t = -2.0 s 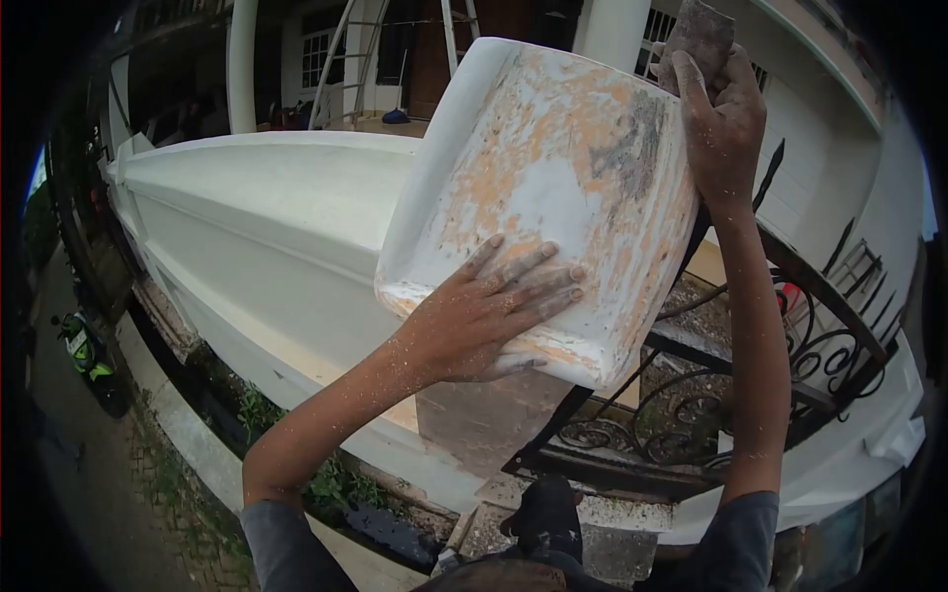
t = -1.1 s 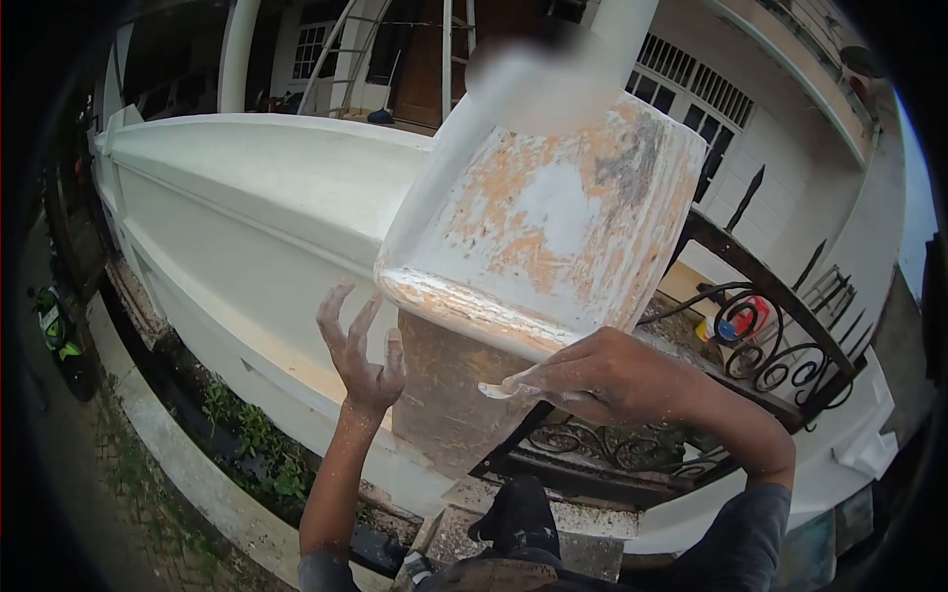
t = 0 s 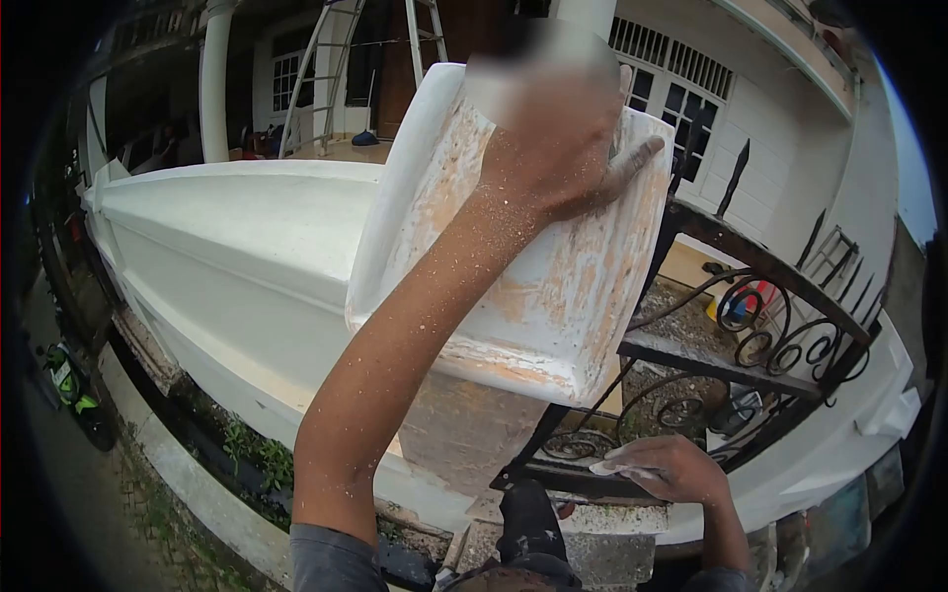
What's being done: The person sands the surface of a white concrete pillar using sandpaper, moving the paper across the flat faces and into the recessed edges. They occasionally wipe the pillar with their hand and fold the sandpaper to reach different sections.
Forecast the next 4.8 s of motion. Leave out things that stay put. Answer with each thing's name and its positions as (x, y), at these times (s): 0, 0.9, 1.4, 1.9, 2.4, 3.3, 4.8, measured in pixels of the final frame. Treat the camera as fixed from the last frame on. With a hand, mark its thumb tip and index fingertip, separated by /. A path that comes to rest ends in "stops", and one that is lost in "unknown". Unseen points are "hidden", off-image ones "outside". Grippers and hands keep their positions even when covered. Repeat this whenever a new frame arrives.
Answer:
dusty folded sandpaper: (613, 468) (643, 480) (637, 491) (629, 521) (620, 523) (583, 514) (565, 496)
left hand: (645, 154)/(609, 78) (596, 182)/(582, 103) (459, 381)/(430, 320) (571, 502)/(591, 469) (546, 403)/(487, 340) (581, 450)/(582, 395) (422, 184)/(387, 180)
right hand: (629, 476)/(608, 465) (653, 493)/(635, 476) (651, 504)/(634, 486) (631, 531)/(622, 518) (619, 528)/(614, 518) (584, 520)/(576, 514) (570, 499)/(562, 491)

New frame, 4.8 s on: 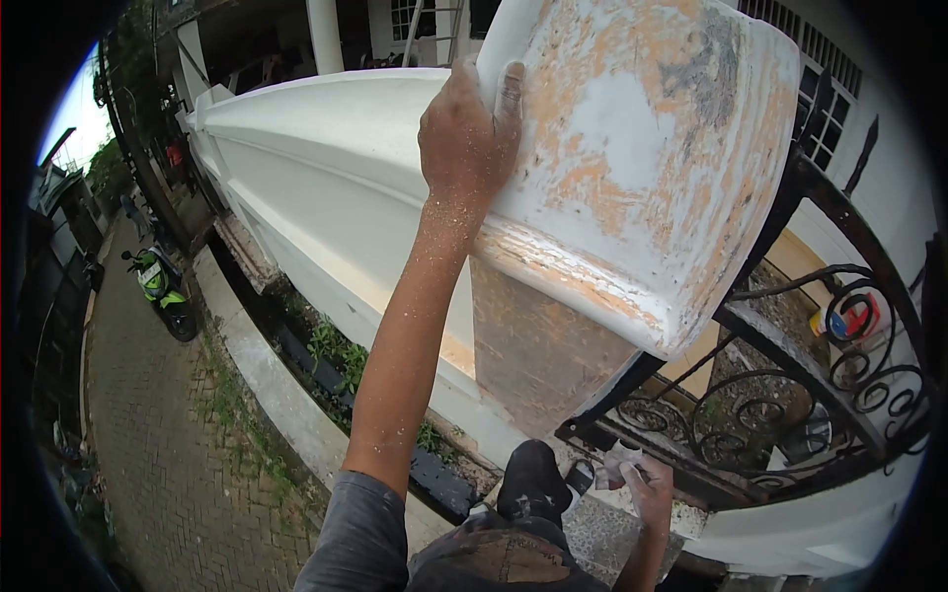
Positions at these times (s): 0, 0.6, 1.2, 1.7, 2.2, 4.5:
dusty folded sandpaper: (619, 465) (675, 382) (610, 217) (593, 228) (698, 172) hidden
left hand: (522, 74)/(488, 74) (474, 177)/(455, 168) (465, 207)/(440, 183) stops
right hand: (623, 469)/(619, 458) (675, 407)/(662, 386) (652, 254)/(611, 218) (640, 256)/(598, 228) (729, 209)/(707, 180) unknown

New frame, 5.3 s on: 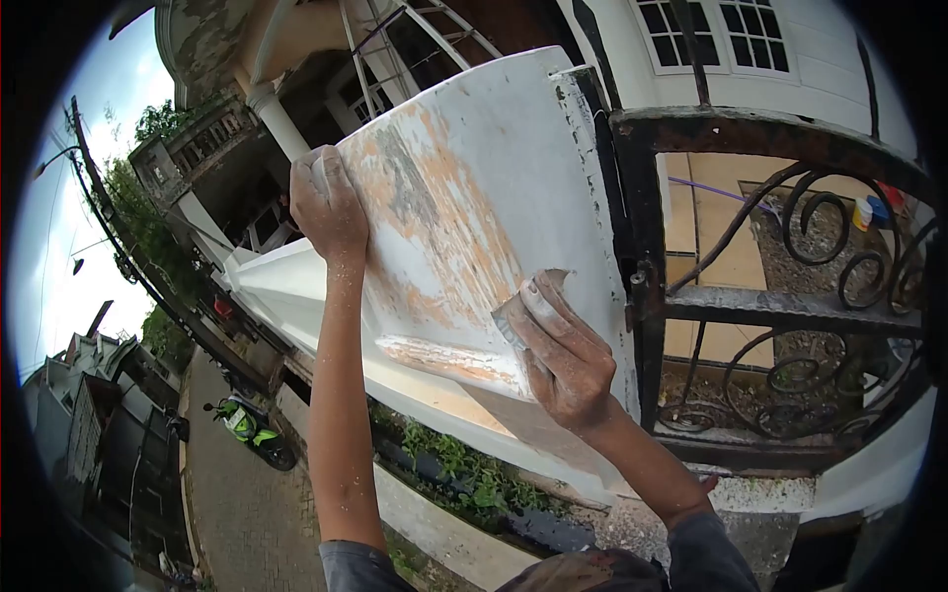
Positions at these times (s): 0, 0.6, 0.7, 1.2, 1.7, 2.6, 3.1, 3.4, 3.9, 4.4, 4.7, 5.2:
dusty folded sandpaper: (526, 308) (562, 250) (576, 236) (549, 214) (510, 148) (448, 116) (428, 90) (434, 85) (463, 144) (468, 187) (470, 174) (440, 102)
left hand: (330, 151)/(329, 156) (350, 154)/(341, 141) (370, 148)/(367, 125) (417, 140)/(408, 105) (395, 140)/(406, 105) (401, 135)/(402, 106) stops
right hand: (514, 334)/(504, 305) (574, 238)/(565, 215) (598, 211)/(579, 195) (557, 191)/(552, 159) (506, 185)/(501, 142) (469, 183)/(447, 143) (460, 174)/(435, 130) (470, 184)/(450, 138) (483, 203)/(459, 159) (476, 204)/(451, 162) (475, 198)/(455, 158) (467, 136)/(446, 98)

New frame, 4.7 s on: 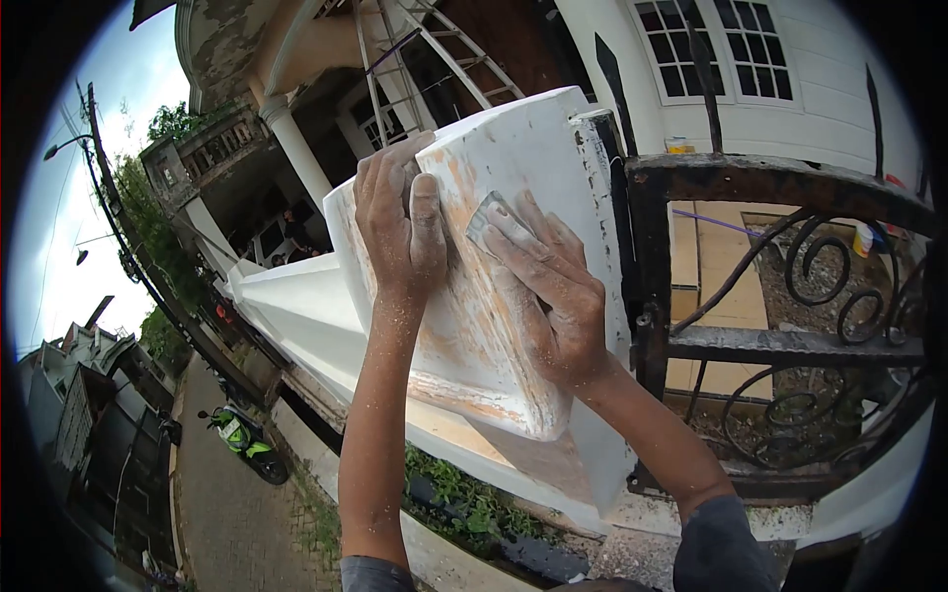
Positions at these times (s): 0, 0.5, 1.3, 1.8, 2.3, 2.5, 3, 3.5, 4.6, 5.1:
dusty folded sandpaper: (493, 222) (467, 148) (482, 121) (449, 137) (465, 117) (452, 127) (500, 96) (449, 132) (503, 120) (482, 155)
left hand: (429, 172)/(428, 146) (430, 172)/(427, 146) (430, 174)/(423, 145) (427, 174)/(421, 145) (425, 172)/(421, 146) (421, 174)/(419, 148) (427, 172)/(423, 144) (410, 169)/(421, 147) (415, 167)/(421, 147) (425, 172)/(423, 148)
right hand: (498, 247)/(480, 205) (492, 183)/(473, 144) (521, 156)/(498, 117) (506, 162)/(480, 123) (495, 175)/(466, 135) (497, 172)/(464, 134) (508, 149)/(484, 112) (514, 155)/(475, 118) (527, 181)/(508, 147) (533, 194)/(507, 159)

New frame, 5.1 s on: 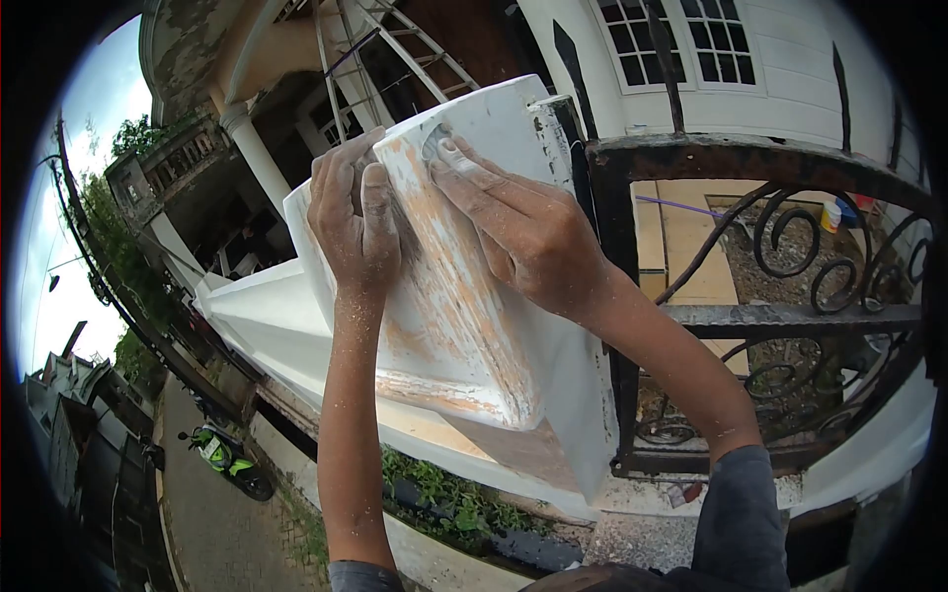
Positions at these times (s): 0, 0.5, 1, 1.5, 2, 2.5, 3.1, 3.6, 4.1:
dusty folded sandpaper: (440, 145) (434, 158) (442, 149) (457, 152) (503, 142) (487, 119) (400, 148) (398, 153) (396, 119)
left hand: (383, 164)/(381, 141) (406, 183)/(388, 127) (403, 178)/(387, 131) (404, 179)/(389, 134) (401, 179)/(385, 136) (402, 180)/(384, 135) (398, 176)/(381, 132) (389, 171)/(385, 133) (382, 163)/(384, 135)
right hand: (493, 181)/(465, 147) (485, 193)/(457, 159) (484, 188)/(462, 150) (483, 215)/(458, 180) (509, 216)/(487, 176) (509, 191)/(487, 153) (479, 165)/(453, 123) (474, 180)/(444, 140) (469, 145)/(450, 106)

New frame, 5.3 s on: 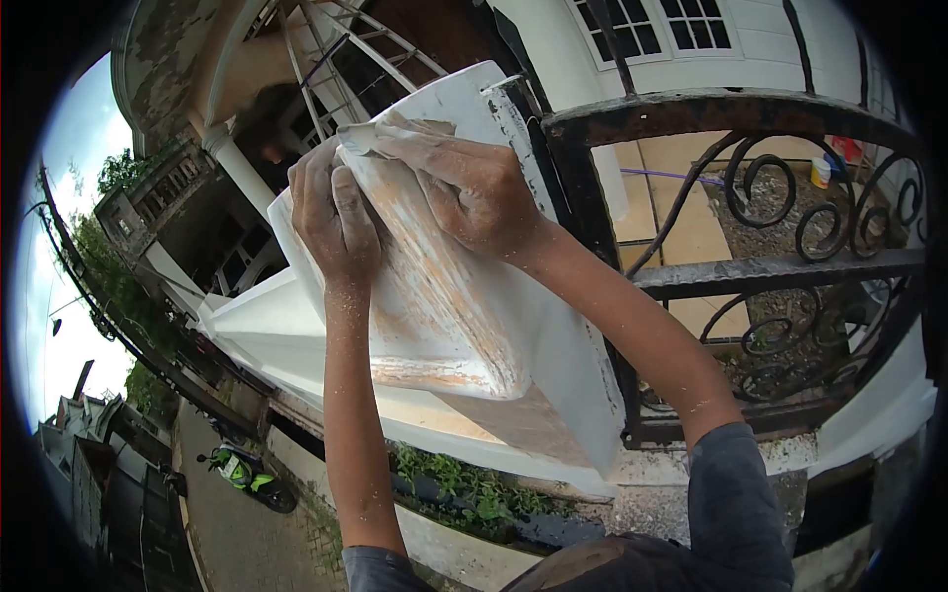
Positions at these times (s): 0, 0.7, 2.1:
dusty folded sandpaper: (361, 139) (377, 168) (580, 287)
left hand: (342, 162)/(342, 138) (346, 164)/(343, 141) (401, 243)/(360, 201)
right hand: (422, 163)/(397, 135) (440, 176)/(414, 148) (611, 286)/(579, 254)

